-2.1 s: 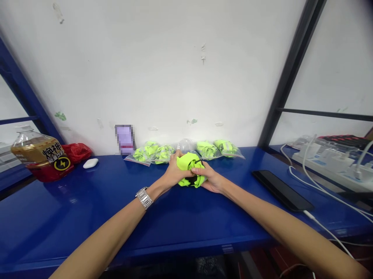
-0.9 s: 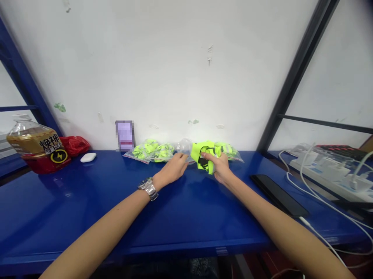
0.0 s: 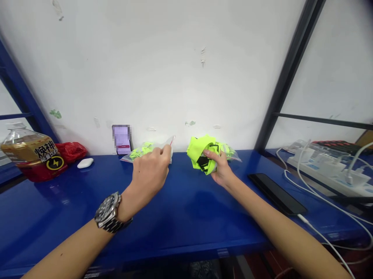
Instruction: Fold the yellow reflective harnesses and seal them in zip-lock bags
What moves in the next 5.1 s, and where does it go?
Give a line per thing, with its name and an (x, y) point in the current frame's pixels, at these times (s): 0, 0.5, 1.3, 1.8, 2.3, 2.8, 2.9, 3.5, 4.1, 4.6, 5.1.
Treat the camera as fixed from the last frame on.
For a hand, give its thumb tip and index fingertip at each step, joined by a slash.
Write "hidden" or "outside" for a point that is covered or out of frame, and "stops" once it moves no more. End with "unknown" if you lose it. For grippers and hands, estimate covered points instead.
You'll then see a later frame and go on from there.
yellow reflective harness: (203, 153) (203, 156) (197, 163) (197, 162) (194, 165) (202, 155) (205, 155) (203, 155) (195, 165) (188, 170) (191, 165)
clear zip-lock bag: (162, 152) (165, 179) (167, 177) (167, 178) (165, 177) (165, 172) (164, 172) (167, 174) (162, 168) (162, 181) (164, 175)
left hand: (161, 160)/(164, 158) (182, 167)/(176, 169) (186, 198)/(185, 165) (187, 191)/(185, 161) (189, 191)/(186, 167) (179, 178)/(175, 149) (179, 179)/(174, 150) (179, 182)/(179, 153) (178, 177)/(177, 150) (187, 188)/(182, 157) (183, 184)/(177, 161)
right hand: (204, 152)/(204, 147) (203, 154)/(204, 148) (202, 158)/(195, 154) (203, 157)/(196, 152) (200, 160)/(193, 157) (208, 150)/(205, 147) (210, 149)/(205, 147) (208, 149)/(203, 147) (191, 169)/(193, 157) (185, 181)/(188, 174) (186, 175)/(188, 159)

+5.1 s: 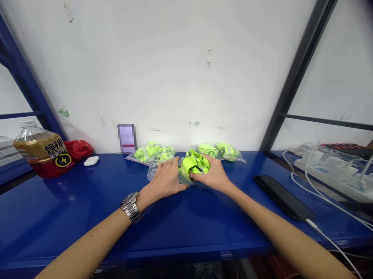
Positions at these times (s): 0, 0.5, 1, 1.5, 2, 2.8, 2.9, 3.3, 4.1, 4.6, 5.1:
yellow reflective harness: (195, 165) (193, 170) (193, 170) (192, 169) (190, 165) (192, 177) (193, 179) (193, 181) (192, 182) stops
clear zip-lock bag: (168, 174) (165, 173) (175, 159) (179, 151) (178, 159) (163, 170) (162, 171) stops
left hand: (187, 183)/(181, 161) (185, 184)/(185, 168) (187, 175)/(184, 155) (180, 163)/(178, 170) (192, 178)/(192, 182) (183, 186)/(193, 165) (183, 186)/(195, 167) (187, 188)/(200, 165) (182, 189)/(191, 167) (186, 189)/(194, 170) (191, 190)/(194, 171)
right hand: (191, 175)/(192, 159) (189, 184)/(190, 165) (193, 179)/(193, 164) (197, 172)/(190, 164) (195, 168)/(194, 166) (189, 185)/(194, 179) (189, 186)/(194, 181) (187, 181)/(190, 179) (188, 188)/(192, 183) stops

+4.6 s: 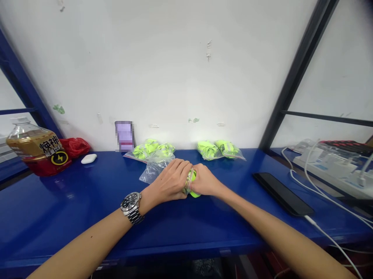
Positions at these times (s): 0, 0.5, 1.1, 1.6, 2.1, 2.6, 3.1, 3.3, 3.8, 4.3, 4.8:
yellow reflective harness: (191, 181) (191, 183) (192, 185) (189, 179) (189, 183) (185, 169) (189, 176) (191, 181) (188, 174) (191, 184) (193, 186)
clear zip-lock bag: (163, 171) (163, 172) (171, 178) (175, 176) (174, 179) (177, 168) (184, 178) (188, 181) (185, 175) (189, 184) (191, 186)
left hand: (185, 187)/(194, 168) (191, 188)/(193, 169) (196, 193)/(200, 171) (183, 188)/(187, 161) (194, 188)/(193, 171) (192, 179)/(183, 155) (194, 184)/(196, 166) (199, 190)/(200, 170) (195, 182)/(194, 163) (200, 188)/(201, 169) (199, 190)/(202, 172)
right hand: (187, 184)/(192, 183) (186, 184)/(192, 183) (189, 183)/(196, 183) (194, 182)/(188, 179) (191, 177)/(198, 182) (193, 171)/(193, 163) (193, 175)/(197, 173) (194, 175)/(203, 175) (190, 174)/(198, 171) (189, 173)/(196, 173) (193, 176)/(199, 178)

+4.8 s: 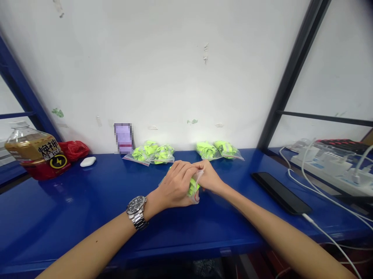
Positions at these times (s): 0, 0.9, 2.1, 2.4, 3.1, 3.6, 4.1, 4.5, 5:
yellow reflective harness: (191, 186) (189, 186) (191, 184) (192, 183) (180, 164) (180, 168) (188, 169) (183, 166) (188, 166)
clear zip-lock bag: (189, 186) (188, 186) (190, 184) (191, 183) (179, 164) (181, 167) (188, 167) (183, 164) (188, 166)
left hand: (197, 190)/(201, 173) (193, 188)/(199, 171) (195, 185)/(199, 168) (196, 185)/(201, 169) (186, 170)/(178, 148) (189, 168)/(182, 144) (175, 150)/(175, 153) (176, 153)/(173, 154) (177, 153)/(176, 152)
right hand: (192, 176)/(197, 179) (190, 174)/(198, 179) (191, 171)/(203, 174) (194, 171)/(202, 174) (187, 180)/(184, 171) (199, 156)/(199, 157) (206, 153)/(205, 155) (198, 159)/(197, 158) (198, 156)/(198, 163)

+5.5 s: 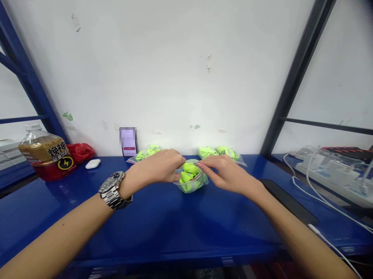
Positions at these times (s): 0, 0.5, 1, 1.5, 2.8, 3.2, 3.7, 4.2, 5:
yellow reflective harness: (191, 177) (183, 169) (188, 174) (195, 174) (189, 183) (185, 173) (184, 175) stops
clear zip-lock bag: (191, 175) (183, 167) (188, 172) (195, 172) (189, 180) (185, 172) (184, 173) stops
left hand: (179, 174)/(174, 173) (175, 151)/(177, 152) (177, 170)/(173, 169) (177, 163)/(179, 164) (178, 164)/(172, 165) (171, 156)/(168, 159) (169, 156)/(170, 155) (166, 158)/(169, 148) (173, 161)/(170, 162)
right hand: (200, 167)/(204, 177) (200, 175)/(199, 169) (203, 160)/(203, 161) (207, 159)/(206, 160) (211, 164)/(211, 164) (205, 157)/(206, 159) (205, 157)/(204, 159) (204, 158)/(205, 160) (200, 159)/(200, 161)

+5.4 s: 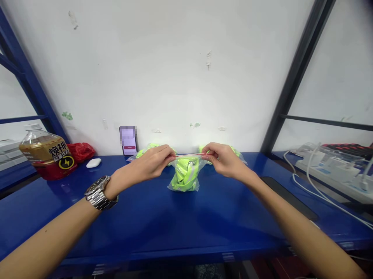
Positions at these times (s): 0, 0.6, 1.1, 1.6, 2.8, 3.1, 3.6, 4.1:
yellow reflective harness: (185, 174) (187, 178) (187, 179) (187, 180) (187, 183) (188, 181) (187, 185) (193, 183)
clear zip-lock bag: (185, 173) (187, 177) (187, 178) (187, 178) (187, 181) (188, 179) (187, 183) (191, 185)
left hand: (173, 157)/(173, 161) (174, 159)/(174, 162) (179, 161)/(176, 164) (180, 163)/(180, 165) (184, 164)/(180, 167) (170, 162)/(165, 168) (181, 189)/(179, 162) (185, 193)/(197, 170)
right hand: (204, 156)/(203, 157) (204, 159)/(204, 159) (202, 162)/(201, 163) (200, 163)/(201, 164) (193, 165)/(195, 169) (204, 163)/(209, 168) (204, 166)/(210, 170) (196, 197)/(189, 170)

